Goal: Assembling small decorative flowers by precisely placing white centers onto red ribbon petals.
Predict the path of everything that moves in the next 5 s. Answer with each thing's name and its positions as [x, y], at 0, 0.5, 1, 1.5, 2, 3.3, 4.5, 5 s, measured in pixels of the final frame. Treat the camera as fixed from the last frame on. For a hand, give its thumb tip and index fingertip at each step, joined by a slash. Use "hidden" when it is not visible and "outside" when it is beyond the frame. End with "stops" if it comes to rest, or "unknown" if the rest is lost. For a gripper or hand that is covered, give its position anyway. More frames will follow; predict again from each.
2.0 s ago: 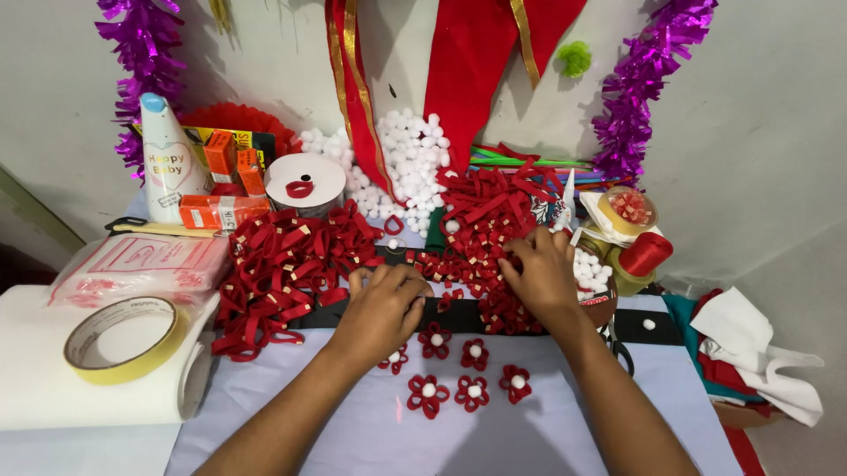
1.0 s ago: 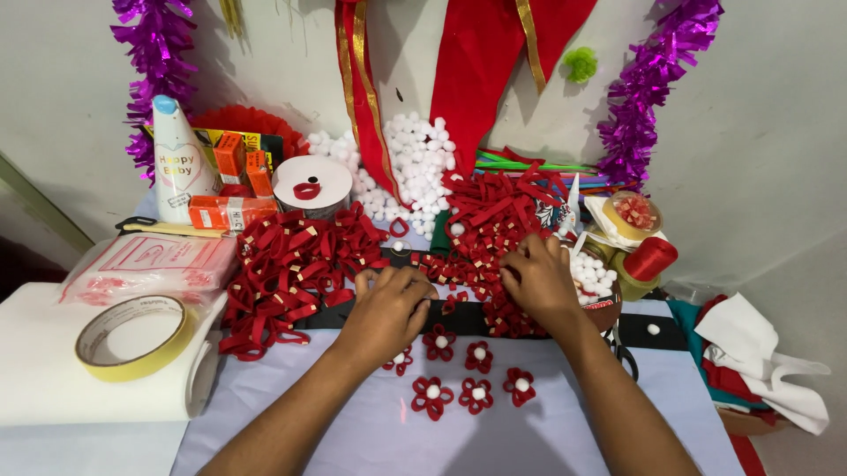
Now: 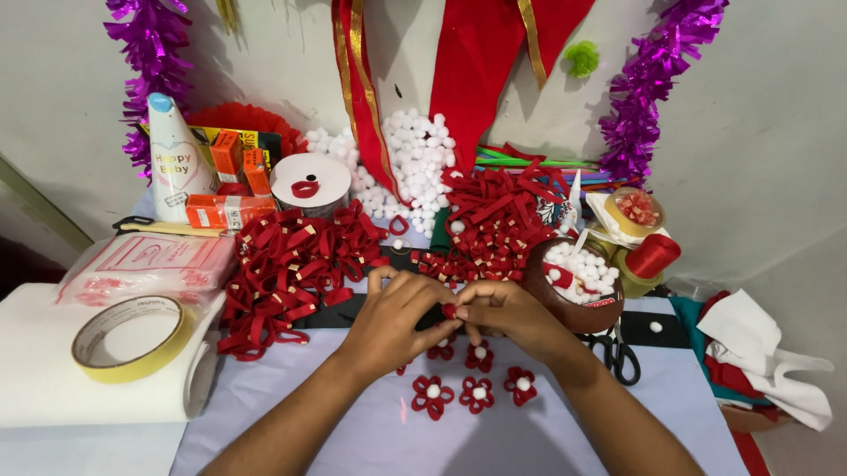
small red ribbon loop petal: [449, 311] [465, 298] [462, 306] stops
left hand: [456, 322]/[455, 299] [438, 299]/[436, 285] [432, 298]/[433, 291] stops
right hand: [457, 311]/[448, 314] [467, 301]/[474, 302] [478, 308]/[473, 308] [461, 318]/[464, 317] [462, 320]/[460, 318] [462, 311]/[465, 311] [481, 283]/[468, 287] [476, 281]/[467, 285]

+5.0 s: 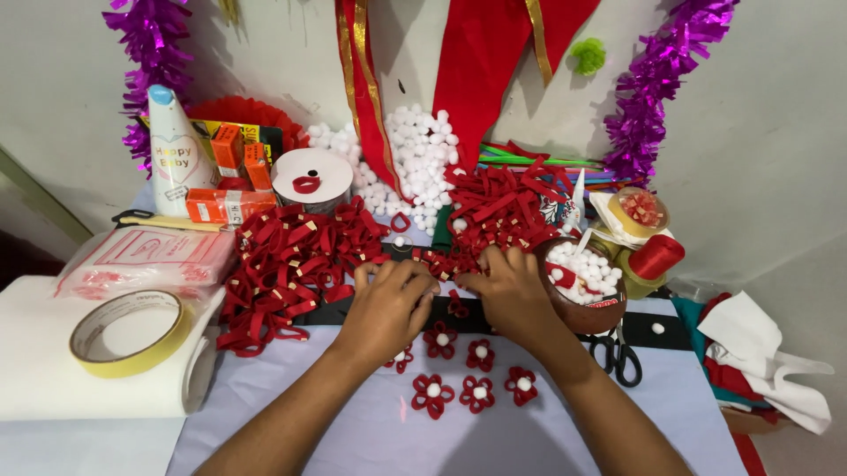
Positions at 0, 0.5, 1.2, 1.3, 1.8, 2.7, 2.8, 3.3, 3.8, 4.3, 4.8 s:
small red ribbon loop petal: hidden hidden hidden hidden hidden hidden hidden [490, 280] [501, 272] [494, 267] [458, 296]
left hand: [430, 298]/[430, 293] [427, 300]/[431, 288] [425, 298]/[429, 286] [424, 299]/[430, 287] [426, 299]/[430, 287] [428, 301]/[433, 291] [431, 300]/[434, 290] [433, 303]/[437, 296] [434, 304]/[436, 299] [434, 306]/[437, 301] [446, 311]/[441, 292]
right hand: [478, 281]/[469, 286] [487, 279]/[478, 284] [518, 268]/[510, 265] [504, 279]/[500, 275] [493, 297]/[493, 290] [481, 279]/[483, 274] [481, 276]/[483, 271] [481, 274]/[481, 276] [499, 269]/[498, 266] [496, 269]/[493, 259] [462, 296]/[455, 279]

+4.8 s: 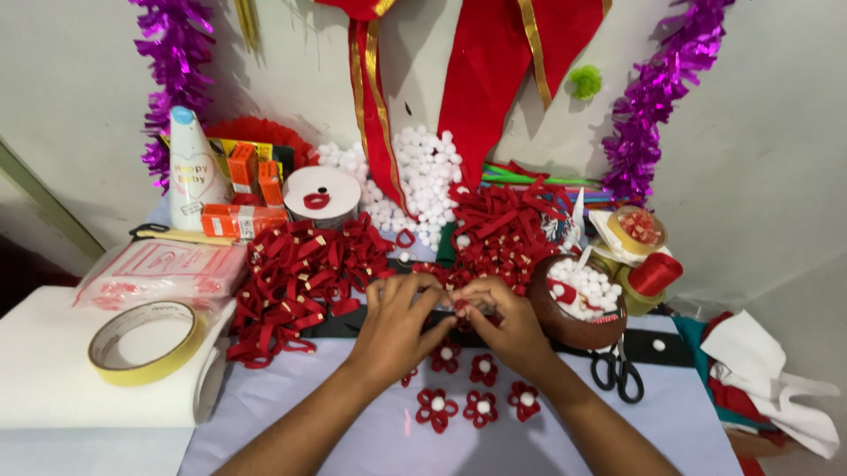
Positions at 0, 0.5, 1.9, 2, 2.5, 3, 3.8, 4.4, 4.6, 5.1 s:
left hand: [449, 321]/[444, 303] [445, 315]/[445, 305] [449, 311]/[447, 296] [450, 312]/[449, 296] [446, 316]/[445, 285] [456, 325]/[451, 288] [454, 319]/[453, 288] [441, 304]/[448, 283] [442, 298]/[444, 281] [449, 308]/[449, 287]
right hand: [464, 307]/[458, 290] [458, 312]/[454, 292] [462, 307]/[461, 303] [461, 307]/[459, 304] [456, 312]/[447, 294] [455, 314]/[451, 298] [451, 321]/[451, 299] [447, 327]/[456, 299] [456, 320]/[461, 311] [455, 316]/[456, 312]

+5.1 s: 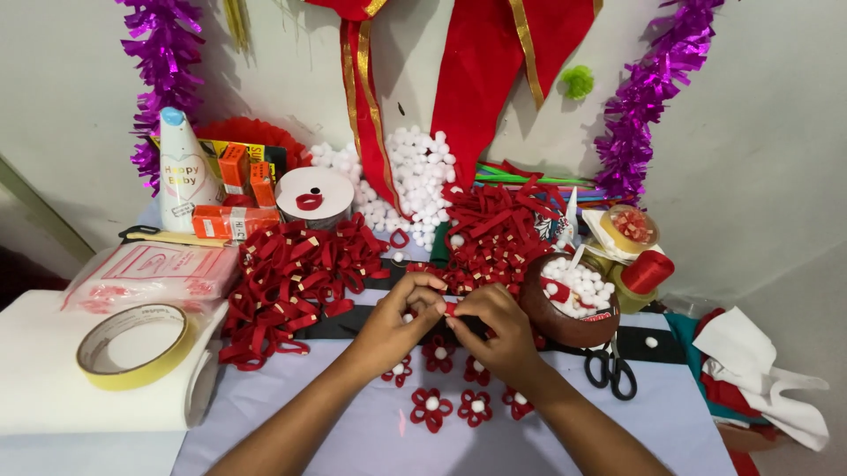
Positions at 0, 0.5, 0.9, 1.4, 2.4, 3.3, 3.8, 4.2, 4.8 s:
left hand: [443, 309]/[444, 287] [445, 330]/[450, 301] [443, 321]/[446, 302] [442, 320]/[445, 306] [415, 310]/[428, 297] [418, 311]/[426, 304] [422, 321]/[427, 317] [431, 331]/[426, 331] [443, 328]/[429, 329]

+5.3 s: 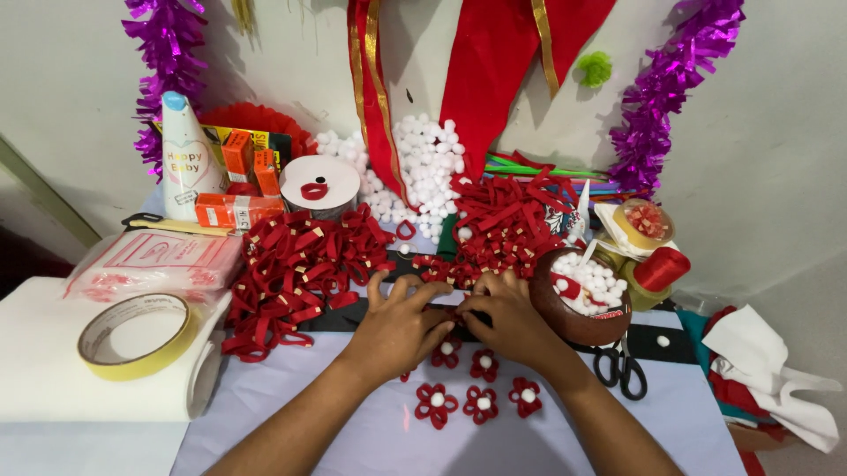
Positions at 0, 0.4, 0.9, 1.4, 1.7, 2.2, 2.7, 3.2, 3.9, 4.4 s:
small red ribbon loop petal: hidden hidden hidden hidden [474, 292] [459, 311] stops
left hand: [450, 325]/[438, 323] [449, 319]/[446, 313] [442, 305]/[440, 296] [443, 303]/[439, 297] [444, 305]/[442, 299] [453, 314]/[450, 305] [453, 315]/[451, 306] [453, 316]/[449, 306] [442, 303]/[443, 299] [442, 299]/[441, 290]
right hand: [463, 320]/[466, 318] [495, 284]/[496, 283] [488, 299]/[490, 297] [482, 309]/[486, 303] [477, 300]/[473, 295] [466, 310]/[454, 307] [459, 315]/[453, 311] [461, 311]/[455, 308] [468, 310]/[457, 298] [465, 310]/[460, 307]

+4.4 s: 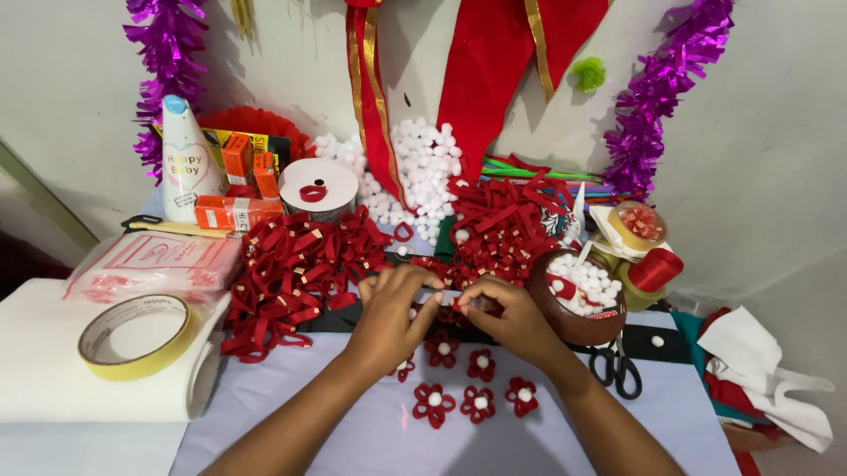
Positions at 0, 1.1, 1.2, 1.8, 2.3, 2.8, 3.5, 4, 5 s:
small red ribbon loop petal: [458, 305] [481, 316] [484, 314] [455, 319] [454, 313] stops
left hand: [440, 300]/[439, 290] [438, 314]/[434, 311] [436, 313]/[432, 312] [445, 318]/[433, 320] [450, 319]/[435, 316] [450, 321]/[434, 316] [447, 320]/[438, 314] [442, 315]/[434, 312] [441, 319]/[432, 315]
right hand: [463, 311]/[458, 307] [477, 324]/[488, 324] [479, 321]/[490, 321] [464, 325]/[465, 320] [463, 307]/[466, 314] [461, 307]/[463, 310] [489, 322]/[492, 316] [469, 329]/[470, 326] [460, 324]/[462, 319]

